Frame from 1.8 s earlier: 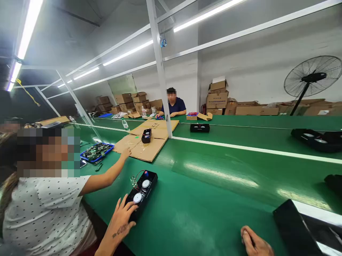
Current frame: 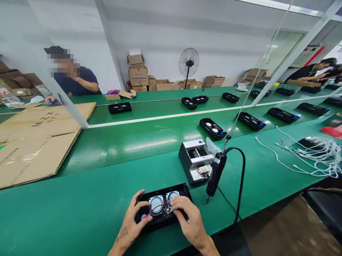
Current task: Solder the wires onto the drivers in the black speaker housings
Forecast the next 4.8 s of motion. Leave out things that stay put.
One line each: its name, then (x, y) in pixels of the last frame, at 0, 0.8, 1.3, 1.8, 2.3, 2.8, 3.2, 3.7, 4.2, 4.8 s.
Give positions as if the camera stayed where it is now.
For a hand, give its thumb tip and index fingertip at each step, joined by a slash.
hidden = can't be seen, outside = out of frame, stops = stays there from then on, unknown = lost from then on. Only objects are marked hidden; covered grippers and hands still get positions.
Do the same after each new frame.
black speaker housing: (163, 206) (164, 206) (165, 204) (165, 204) (165, 204) (166, 204) (166, 204) (166, 204) (160, 193) (160, 192)
small green circuit board: (168, 207) (164, 205) (164, 206) (163, 207) (160, 206) hidden hidden hidden hidden hidden
left hand: (148, 214)/(149, 206) (151, 206)/(152, 201) (154, 205)/(157, 201) (154, 204)/(156, 197) (153, 203)/(157, 200) (152, 220)/(154, 209) (150, 218)/(155, 216) (151, 219)/(161, 211) (157, 205)/(151, 199) (157, 205)/(150, 199)
right hand: (177, 209)/(172, 212) (172, 204)/(165, 206) (168, 207)/(162, 204) (167, 208)/(161, 203) (165, 210)/(159, 205) (169, 213)/(161, 217) (169, 217)/(160, 221) (166, 221)/(159, 220) (158, 203)/(153, 191) (156, 204)/(154, 192)

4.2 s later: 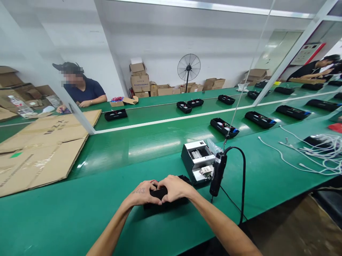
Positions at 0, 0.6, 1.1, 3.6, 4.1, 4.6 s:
black speaker housing: (165, 194) (165, 193) (165, 193) (171, 197) stops
black electric screwdriver: (218, 175) (218, 175) (218, 175) (182, 199) (180, 213) (193, 205)
left hand: (161, 205)/(155, 201) (162, 205)/(154, 200) (161, 205)/(155, 201) (167, 208)/(173, 199) (168, 207)/(173, 201) (166, 211)/(165, 210)
right hand: (162, 204)/(157, 192) (160, 205)/(159, 193) (162, 203)/(158, 194) (163, 202)/(168, 194) (160, 215)/(162, 207) unknown

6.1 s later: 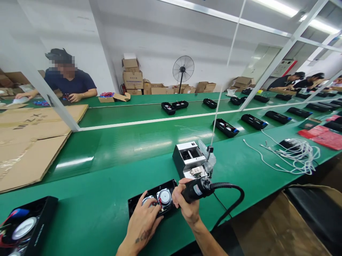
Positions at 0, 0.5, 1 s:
black electric screwdriver: (194, 191) (190, 195) (186, 200)

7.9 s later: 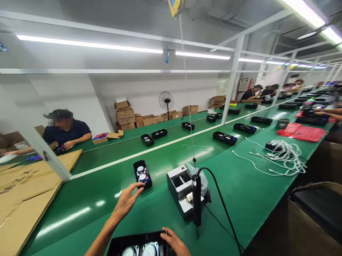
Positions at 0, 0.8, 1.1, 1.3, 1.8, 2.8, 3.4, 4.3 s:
black speaker housing: (139, 246) outside outside outside outside outside (148, 243) (149, 244)
small green circuit board: hidden outside (156, 251) (154, 252) outside hidden hidden hidden
left hand: (142, 189)/(144, 186) outside outside outside outside outside outside outside
right hand: outside/(158, 239) outside (158, 253)/(153, 255) (156, 249)/(151, 249) (163, 253)/(155, 255) outside outside/(138, 244) outside/(139, 244)

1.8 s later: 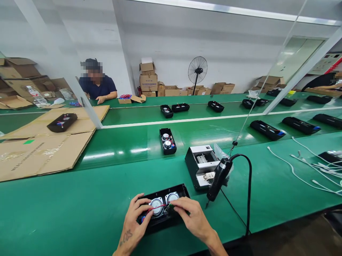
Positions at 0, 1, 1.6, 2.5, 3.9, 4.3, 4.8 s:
black speaker housing: (164, 207) (165, 206) (161, 193) (162, 193) (172, 200) stops
black electric screwdriver: (219, 179) (219, 179) (219, 179) (219, 179) (241, 173) (226, 190) (186, 199)
left hand: (151, 209)/(152, 209) (154, 221)/(159, 214) (156, 201)/(148, 198) (156, 201)/(149, 197) (163, 212)/(161, 214) (169, 217)/(163, 215) (172, 215)/(170, 208)
right hand: (175, 205)/(168, 203) (163, 227)/(157, 220) (157, 200)/(152, 190) (155, 200)/(153, 190) (219, 166)/(222, 167) (203, 192)/(205, 181) (165, 205)/(171, 195)

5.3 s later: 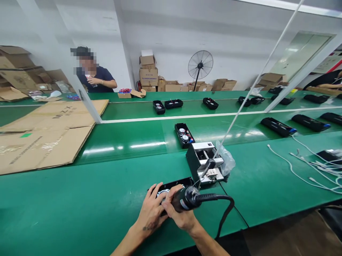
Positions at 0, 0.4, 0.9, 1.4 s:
black electric screwdriver: (184, 199) (182, 215) (179, 219) hidden
left hand: (169, 206)/(173, 196) (168, 206)/(173, 199) (167, 203)/(173, 200) (165, 210)/(164, 209)
right hand: (162, 204)/(168, 200) (159, 215)/(163, 210) (157, 218)/(159, 212) unknown

